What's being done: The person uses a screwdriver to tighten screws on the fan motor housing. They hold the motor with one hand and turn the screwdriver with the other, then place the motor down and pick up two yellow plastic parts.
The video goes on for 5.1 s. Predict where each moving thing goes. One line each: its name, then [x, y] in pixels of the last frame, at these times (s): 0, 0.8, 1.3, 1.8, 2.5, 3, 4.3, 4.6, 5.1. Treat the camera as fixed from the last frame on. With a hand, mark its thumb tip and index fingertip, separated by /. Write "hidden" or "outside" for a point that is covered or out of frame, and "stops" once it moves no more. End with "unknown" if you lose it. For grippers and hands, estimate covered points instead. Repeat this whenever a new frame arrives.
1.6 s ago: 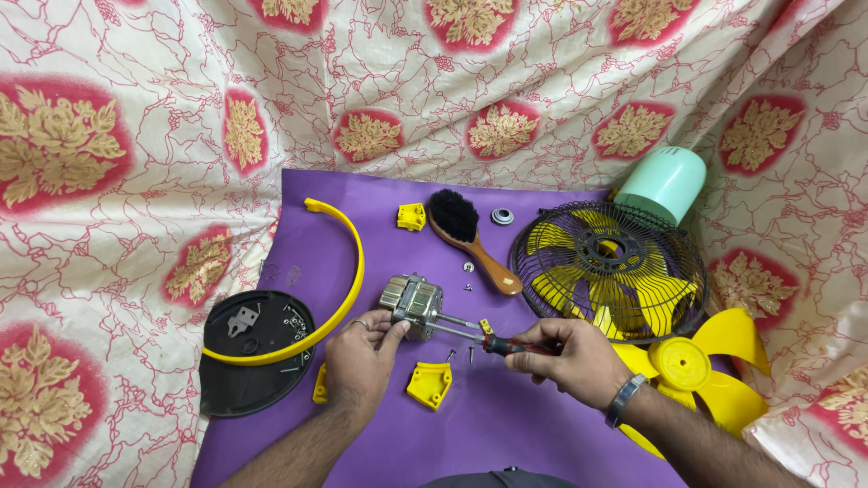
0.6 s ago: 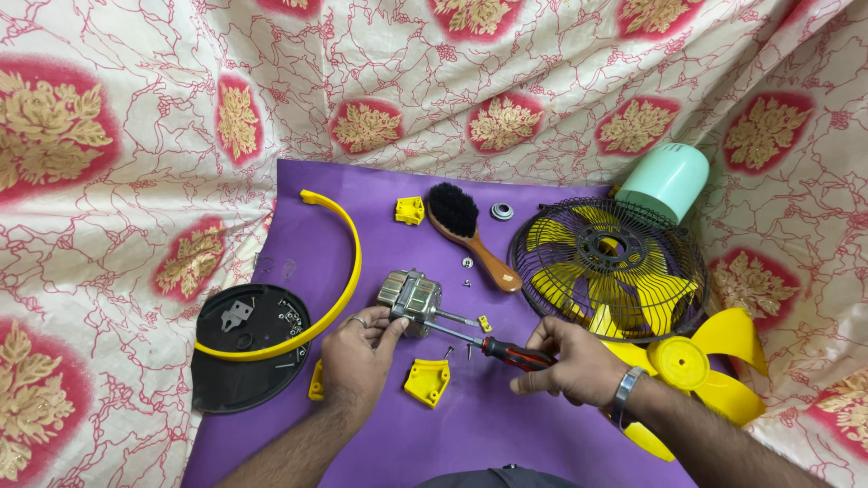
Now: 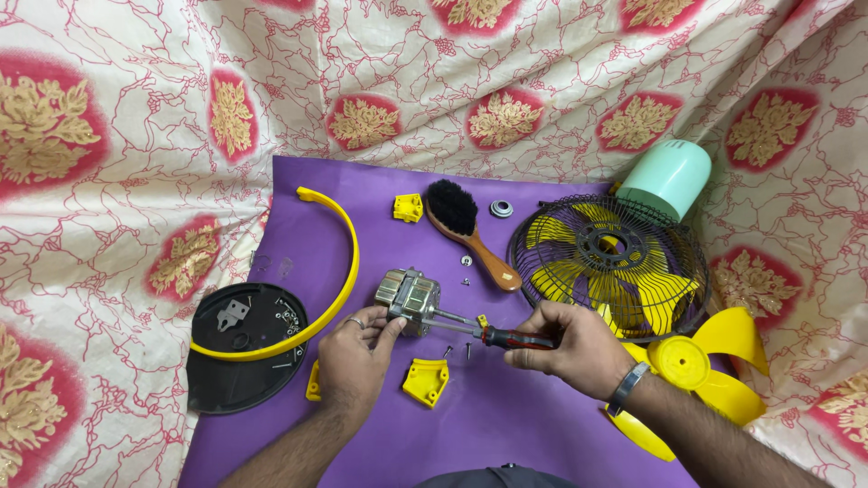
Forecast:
right hand: [510, 359]/[528, 347] [502, 361]/[516, 362] [506, 345]/[515, 357] [505, 338]/[517, 350] [502, 357]/[513, 366] [504, 355]/[509, 369] [503, 367]/[513, 344] [508, 360]/[505, 354] [504, 377]/[520, 351]

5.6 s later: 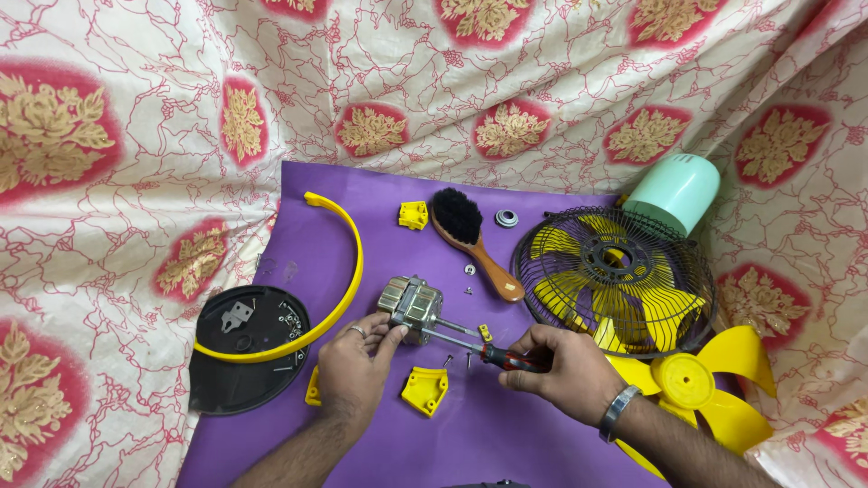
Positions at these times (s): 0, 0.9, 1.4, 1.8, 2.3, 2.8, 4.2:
left hand: [400, 331]/[386, 318] [401, 332]/[391, 324] [388, 318]/[387, 318] [386, 316]/[390, 317] [410, 328]/[390, 318] stops
right hand: [501, 381]/[517, 364] [502, 376]/[513, 357] [501, 373]/[510, 344] [502, 372]/[513, 344] [502, 370]/[513, 341] [513, 376]/[518, 346] [511, 385]/[518, 363]

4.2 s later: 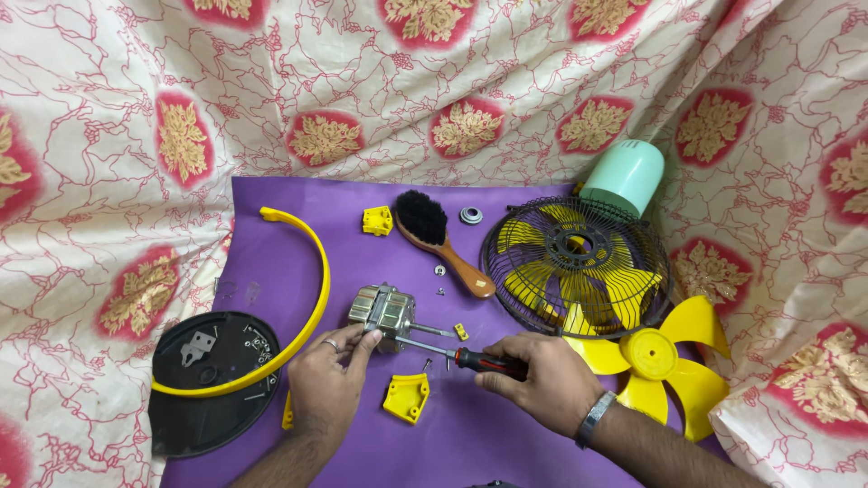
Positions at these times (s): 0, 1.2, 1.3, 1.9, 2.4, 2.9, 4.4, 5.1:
right hand: [484, 385]/[490, 362] [480, 380]/[495, 363] [485, 377]/[496, 366] [484, 368]/[490, 364] [477, 360]/[489, 358] [477, 362]/[491, 376] [478, 382]/[499, 370] [490, 381]/[499, 363]

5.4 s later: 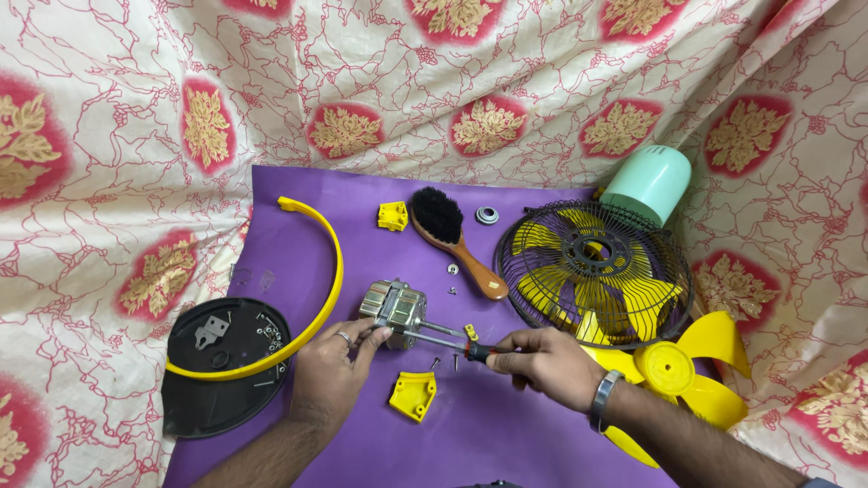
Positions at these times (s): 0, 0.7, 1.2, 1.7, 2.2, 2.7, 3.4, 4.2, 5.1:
right hand: [491, 361]/[500, 362] [486, 372]/[502, 372] [489, 353]/[499, 366] [491, 363]/[500, 350] [493, 367]/[497, 351] [491, 369]/[507, 355] [490, 368]/[497, 343] [489, 351]/[494, 352] [490, 377]/[504, 360]

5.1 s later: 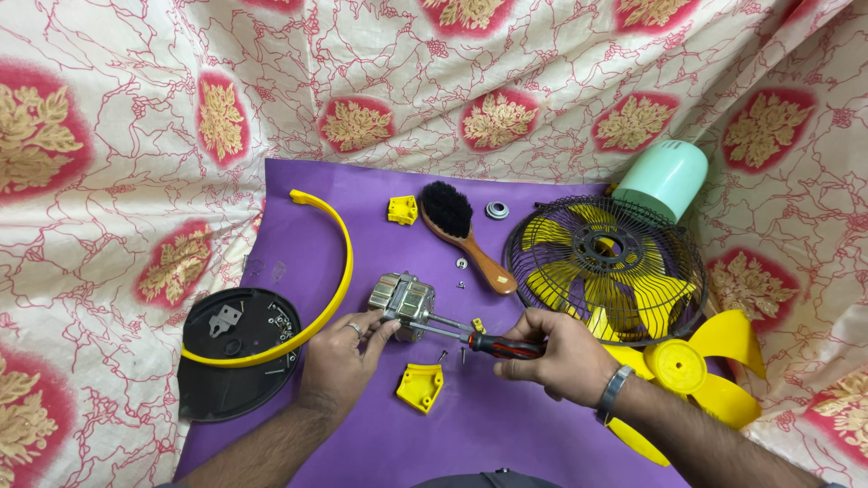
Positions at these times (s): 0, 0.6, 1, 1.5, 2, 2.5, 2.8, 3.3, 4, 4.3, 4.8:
right hand: [498, 367]/[513, 350] [500, 368]/[516, 351] [494, 370]/[508, 355] [496, 341]/[503, 359] [496, 359]/[509, 359] [495, 357]/[507, 341] [487, 359]/[504, 350] [492, 335]/[508, 352] [490, 372]/[507, 343] [500, 352]/[497, 321] [494, 370]/[510, 347]

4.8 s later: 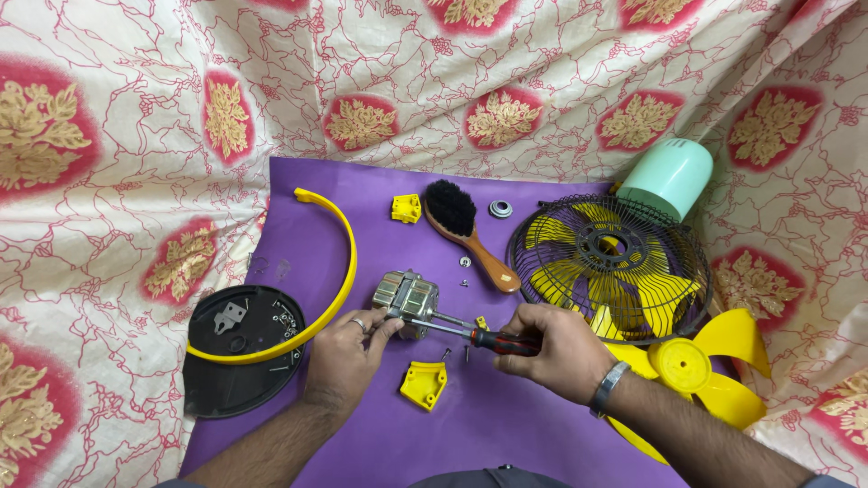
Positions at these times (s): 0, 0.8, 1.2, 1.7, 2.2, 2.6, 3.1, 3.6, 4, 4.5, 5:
right hand: [498, 369]/[514, 345] [491, 346]/[500, 353] [496, 356]/[505, 333] [497, 360]/[511, 341] [492, 350]/[504, 350] [495, 357]/[501, 331] [494, 361]/[510, 340] [488, 370]/[507, 352] [485, 349]/[494, 363] [494, 364]/[506, 350] [496, 370]/[510, 349]

